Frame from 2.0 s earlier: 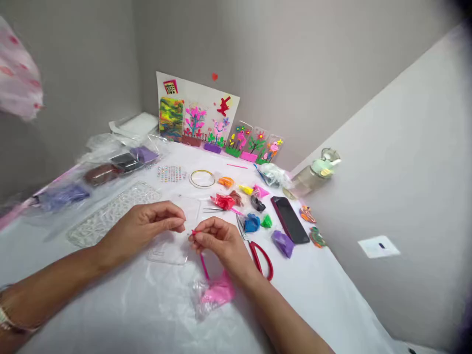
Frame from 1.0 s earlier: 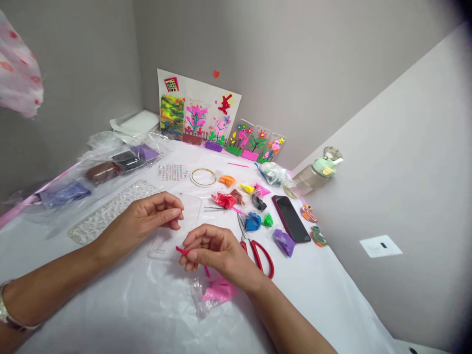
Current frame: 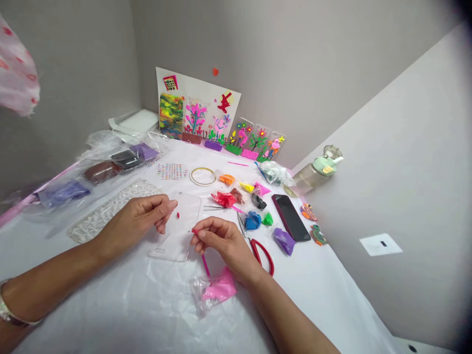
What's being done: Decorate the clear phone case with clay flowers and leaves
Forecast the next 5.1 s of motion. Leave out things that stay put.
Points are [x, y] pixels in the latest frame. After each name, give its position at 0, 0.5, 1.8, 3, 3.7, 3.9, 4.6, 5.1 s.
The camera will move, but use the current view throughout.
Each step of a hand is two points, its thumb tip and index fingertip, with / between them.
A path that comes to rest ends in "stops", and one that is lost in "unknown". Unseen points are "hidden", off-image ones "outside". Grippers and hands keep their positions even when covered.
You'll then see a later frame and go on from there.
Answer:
small red clay lump: [193, 231] [194, 232] [193, 232] [192, 233] [192, 235] [191, 235] [178, 255] [190, 238]
left hand: [180, 201]/[163, 225] [184, 213]/[183, 212] [179, 205]/[168, 219] [175, 216]/[172, 219] [183, 223]/[185, 219] [192, 238]/[193, 237] [181, 218]/[181, 221] [184, 216]/[184, 219]
right hand: [194, 230]/[192, 233] [194, 230]/[193, 233] [193, 231]/[193, 235] [193, 232]/[192, 236] [192, 231]/[195, 235] [188, 234]/[197, 233] [168, 259]/[181, 259] [187, 237]/[192, 239]

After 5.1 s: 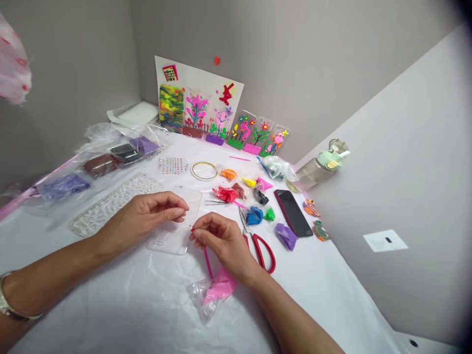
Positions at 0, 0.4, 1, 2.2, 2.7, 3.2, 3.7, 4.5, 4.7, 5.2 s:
left hand: [185, 210]/[185, 213] [184, 205]/[176, 216] [182, 207]/[178, 208] [177, 202]/[175, 203] [179, 208]/[180, 213] [182, 211]/[185, 214] [187, 216]/[189, 220] [175, 194]/[176, 196] stops
right hand: [189, 231]/[193, 233] [189, 230]/[194, 233] [190, 232]/[194, 234] [186, 247]/[181, 252] [186, 248]/[180, 253] [192, 232]/[189, 231] [181, 225]/[193, 223] [181, 212]/[179, 214] stops

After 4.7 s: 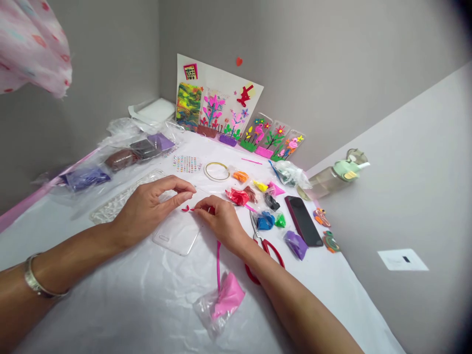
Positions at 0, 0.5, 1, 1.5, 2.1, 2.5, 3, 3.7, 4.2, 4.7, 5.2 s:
clear phone case: [181, 227] [181, 227] [181, 227] [181, 227] [181, 227] [181, 227] [181, 227] [181, 227] [181, 227] [184, 209] [180, 234]
small red clay lump: hidden hidden [209, 209] [207, 226] [203, 223] [200, 224] [203, 225] hidden hidden hidden hidden
left hand: [193, 194]/[192, 196] [193, 194]/[193, 196] [192, 194]/[192, 196] [206, 224]/[213, 221] [203, 224]/[204, 229] [199, 225]/[203, 232] [203, 224]/[205, 228] [202, 208]/[200, 208] [206, 233]/[202, 240] [187, 262]/[187, 267] [197, 204]/[178, 217]
right hand: [197, 211]/[192, 212] [195, 212]/[191, 213] [196, 216]/[195, 212] [201, 228]/[198, 201] [200, 229]/[204, 218] [196, 232]/[202, 229] [199, 228]/[204, 229] [206, 218]/[208, 223] [213, 208]/[217, 212] [209, 199]/[209, 200] [218, 215]/[221, 228]

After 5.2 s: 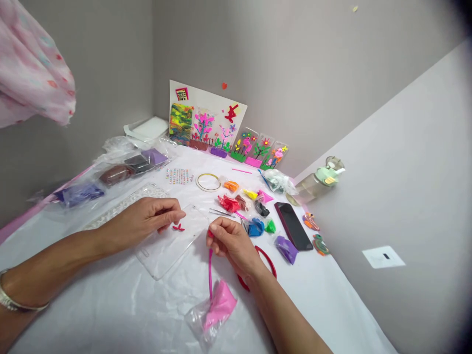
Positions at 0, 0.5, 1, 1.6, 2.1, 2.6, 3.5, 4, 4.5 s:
left hand: [187, 213]/[169, 227] [183, 219]/[178, 224] [181, 222]/[179, 229] [178, 225]/[177, 229] [176, 226]/[173, 233] [176, 229]/[168, 234] [195, 247]/[202, 239] [196, 237]/[200, 238] [194, 235]/[198, 242]
right hand: [207, 223]/[211, 235] [195, 238]/[202, 241] [192, 240]/[201, 242] [192, 241]/[201, 243] [192, 241]/[200, 244] [193, 239]/[201, 244] [198, 240]/[205, 237] [197, 237]/[196, 240] [200, 233]/[201, 235]

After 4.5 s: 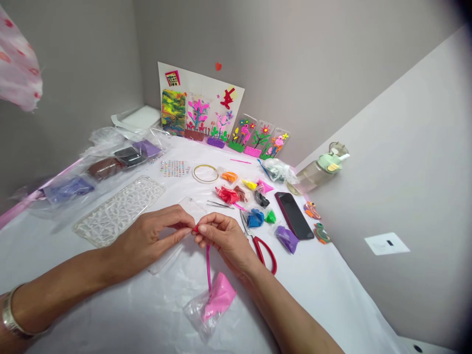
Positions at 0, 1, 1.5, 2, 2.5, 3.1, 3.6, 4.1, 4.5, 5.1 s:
small red clay lump: [195, 229] [192, 234] [182, 250] [195, 228] [197, 228] hidden hidden hidden hidden hidden
left hand: [190, 229]/[195, 235] [189, 232]/[192, 238] [185, 216]/[185, 218] [188, 218]/[185, 221] [185, 205]/[186, 211] [181, 200]/[165, 221] [171, 190]/[160, 201] [161, 180]/[159, 203] [161, 180]/[157, 201] [168, 186]/[169, 199]
right hand: [195, 226]/[197, 229] [186, 237]/[197, 231] [177, 262]/[183, 248] [194, 227]/[189, 225] [195, 230]/[191, 221] [202, 218]/[202, 233] [201, 219]/[203, 234] [191, 215]/[194, 233] [177, 220]/[180, 226] [181, 229]/[173, 230]

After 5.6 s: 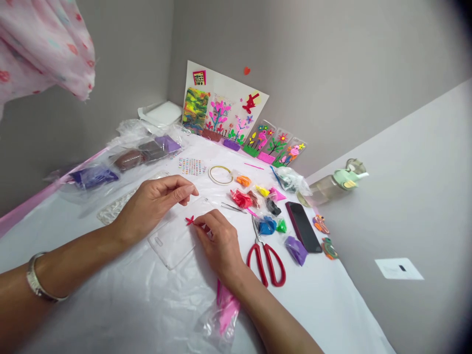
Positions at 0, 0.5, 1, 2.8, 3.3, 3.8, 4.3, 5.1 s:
clear phone case: [178, 235] [178, 235] [178, 235] [187, 240] [191, 244] stops
yellow clay packet: [263, 192] [263, 192] [263, 192] [263, 192] [263, 192] [263, 192] [265, 183] [219, 220]
left hand: [194, 187]/[187, 201] [195, 186]/[188, 201] [195, 187]/[194, 196] [171, 220]/[181, 218] unknown
right hand: [197, 227]/[190, 228] [195, 226]/[189, 227] [192, 230]/[189, 227] [225, 221]/[218, 208] [233, 210]/[227, 220] [257, 201]/[245, 202] [266, 186]/[262, 174] [216, 223]/[211, 204]

